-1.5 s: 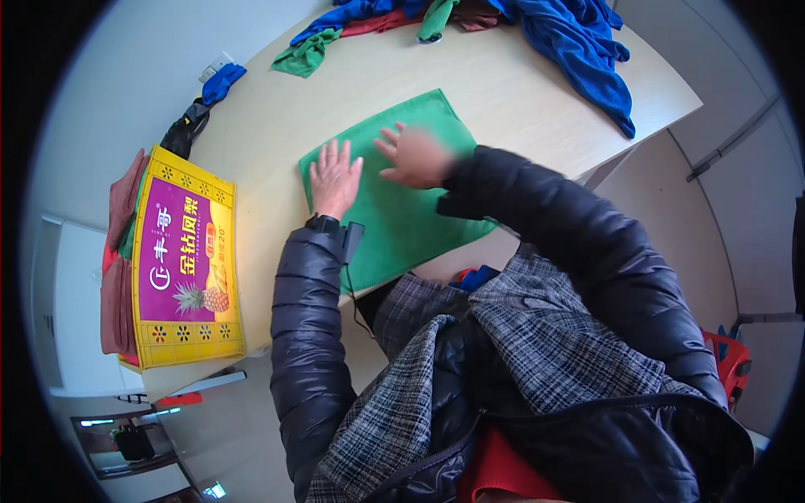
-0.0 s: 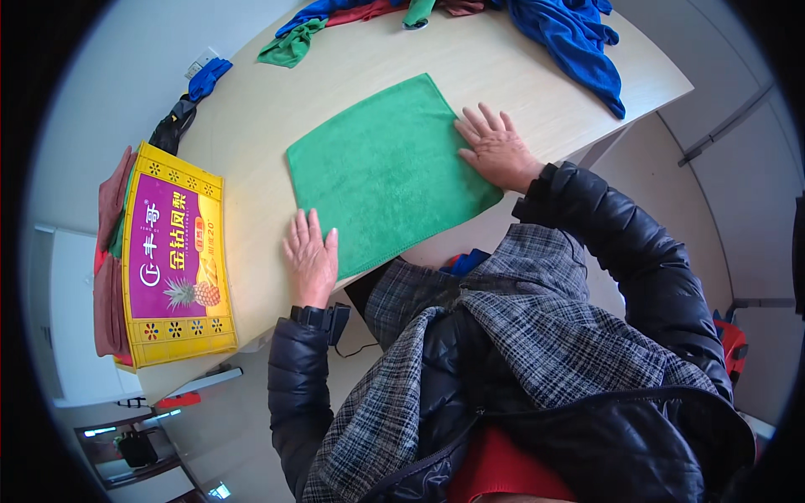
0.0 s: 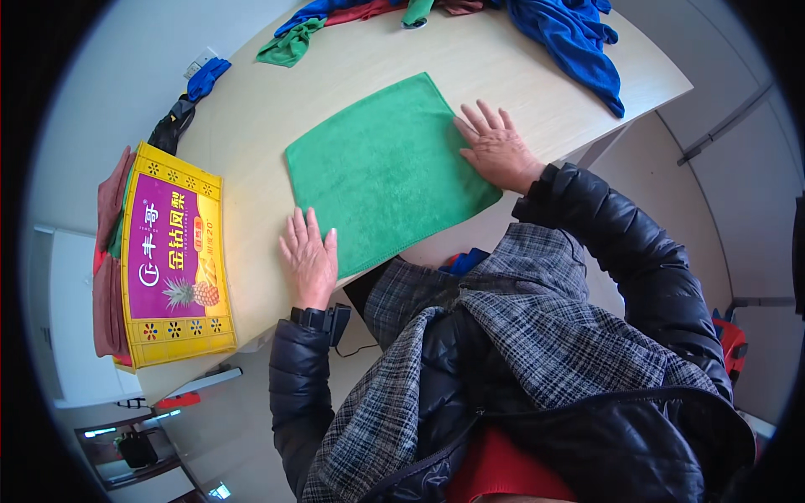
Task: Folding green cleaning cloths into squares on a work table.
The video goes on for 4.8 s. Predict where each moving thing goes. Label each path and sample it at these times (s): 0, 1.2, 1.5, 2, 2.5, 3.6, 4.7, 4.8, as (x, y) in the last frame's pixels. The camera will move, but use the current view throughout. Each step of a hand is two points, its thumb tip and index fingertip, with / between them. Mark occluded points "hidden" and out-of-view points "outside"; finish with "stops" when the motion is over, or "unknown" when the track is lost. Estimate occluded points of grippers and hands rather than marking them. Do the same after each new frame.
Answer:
green cleaning cloth: (387, 171) (382, 175) (386, 174) (386, 178) (379, 180) (369, 159) (379, 172) (380, 171)
left hand: (337, 228)/(314, 206) (377, 265)/(361, 232) (362, 274)/(359, 253) (363, 282)/(361, 268) (328, 293)/(323, 284) (337, 218)/(321, 201) (309, 241)/(301, 253) (309, 239)/(301, 248)
right hand: (455, 158)/(449, 123) (460, 181)/(449, 140) (481, 207)/(453, 177) (448, 227)/(422, 209) (493, 188)/(478, 177) (423, 165)/(409, 135) (466, 147)/(456, 144) (466, 146)/(456, 142)

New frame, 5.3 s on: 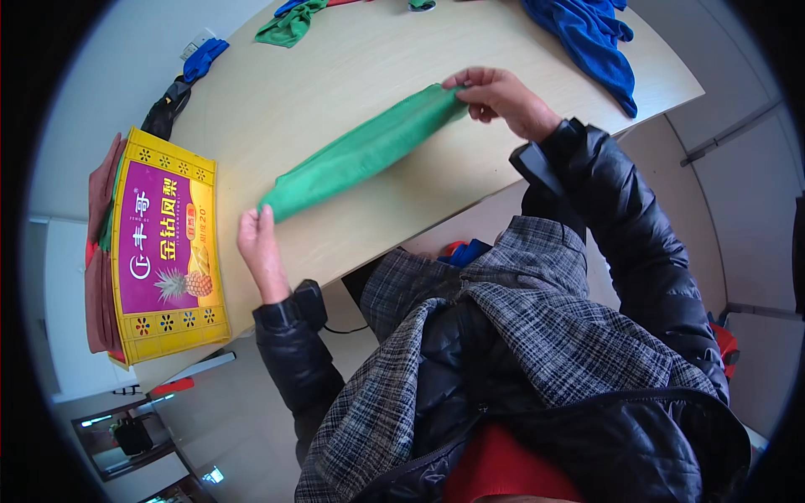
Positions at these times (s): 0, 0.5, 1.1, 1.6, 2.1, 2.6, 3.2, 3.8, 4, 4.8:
green cleaning cloth: (365, 151) (337, 117) (338, 120) (358, 109) (381, 160) (383, 161) (384, 162) (389, 167) (394, 176) (389, 174)
left hand: (269, 209)/(269, 214) (205, 175)/(203, 160) (224, 175)/(219, 168) (261, 193)/(257, 183) (315, 254)/(311, 243) (379, 191)/(364, 164) (344, 186)/(321, 164) (353, 195)/(329, 171) (356, 206)/(333, 180) unknown
right hand: (457, 94)/(442, 89) (444, 9)/(429, 8) (448, 34)/(433, 22) (475, 82)/(469, 77) (497, 156)/(488, 147) (387, 185)/(382, 151) (414, 151)/(412, 117) unknown

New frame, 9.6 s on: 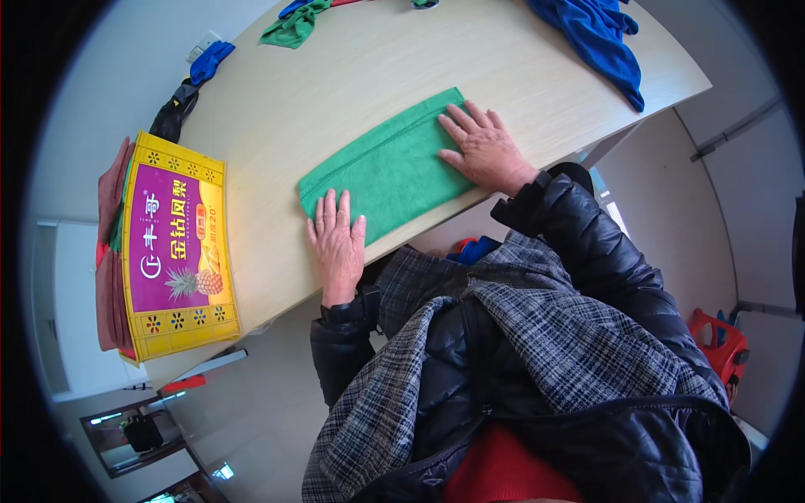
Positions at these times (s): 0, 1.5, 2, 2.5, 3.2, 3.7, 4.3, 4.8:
green cleaning cloth: (401, 172) (402, 171) (405, 169) (381, 179) (396, 159) (399, 166) (391, 163) (388, 173)
left hand: (359, 218)/(341, 193) (268, 287)/(262, 289) (339, 202)/(322, 208) (293, 212)/(297, 205) (395, 127)/(388, 137) (359, 158)/(352, 154) (392, 198)/(364, 167) (358, 180)/(332, 159)

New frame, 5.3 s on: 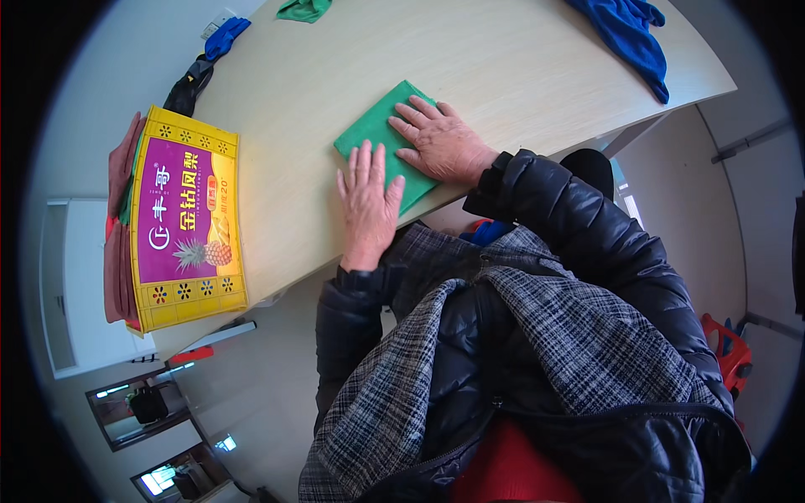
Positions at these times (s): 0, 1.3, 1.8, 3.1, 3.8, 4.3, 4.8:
green cleaning cloth: (400, 147) (402, 147) (406, 152) (411, 149) (413, 149) (414, 150) (420, 159)
left hand: (402, 180)/(375, 148) (413, 210)/(386, 168) (445, 218)/(426, 175) (424, 151)/(398, 119) unknown
right hand: (399, 154)/(394, 119) (407, 169)/(395, 137) (422, 156)/(418, 132) (411, 151)/(409, 112) unknown

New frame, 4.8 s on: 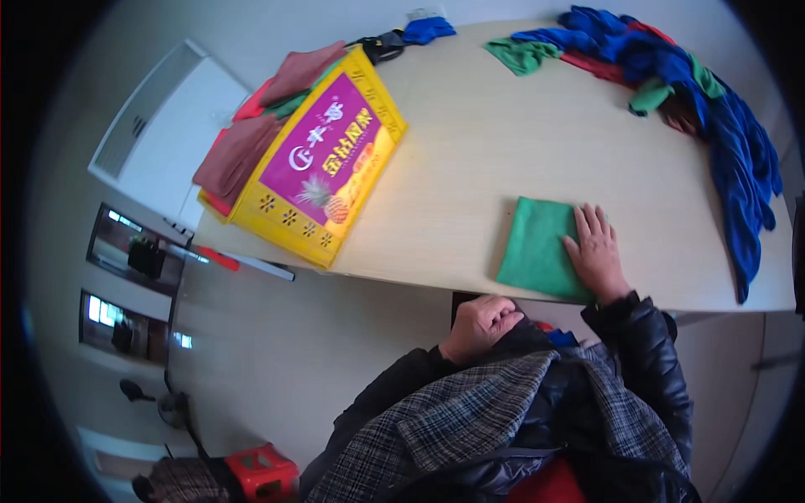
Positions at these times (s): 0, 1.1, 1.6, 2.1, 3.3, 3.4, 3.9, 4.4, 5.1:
green cleaning cloth: (548, 248) (318, 134) (195, 152) (193, 157) (237, 108) stops
green cleaning cloth: (650, 96) (650, 96) (650, 96) (650, 96) (650, 96) (650, 96) (650, 96) (614, 110) (602, 99)
reddish-brown cleaning cloth: (680, 117) (680, 117) (680, 117) (680, 117) (680, 117) (680, 117) (680, 117) (680, 117) (649, 110)
left hand: (517, 320)/(512, 304) (281, 110)/(293, 102) (167, 164)/(174, 163) (144, 194)/(150, 186) (513, 270)/(514, 264) (513, 272)/(514, 264) (520, 278)/(519, 265) (531, 280)/(528, 271) (523, 271)/(521, 261)
right hand: (565, 240)/(577, 208) (575, 264)/(574, 243) (573, 264)/(572, 240) (570, 264)/(570, 241) (662, 124)/(660, 124) (658, 107)/(654, 108) (635, 95)/(633, 98) (653, 103)/(645, 107) (596, 129)/(593, 134)

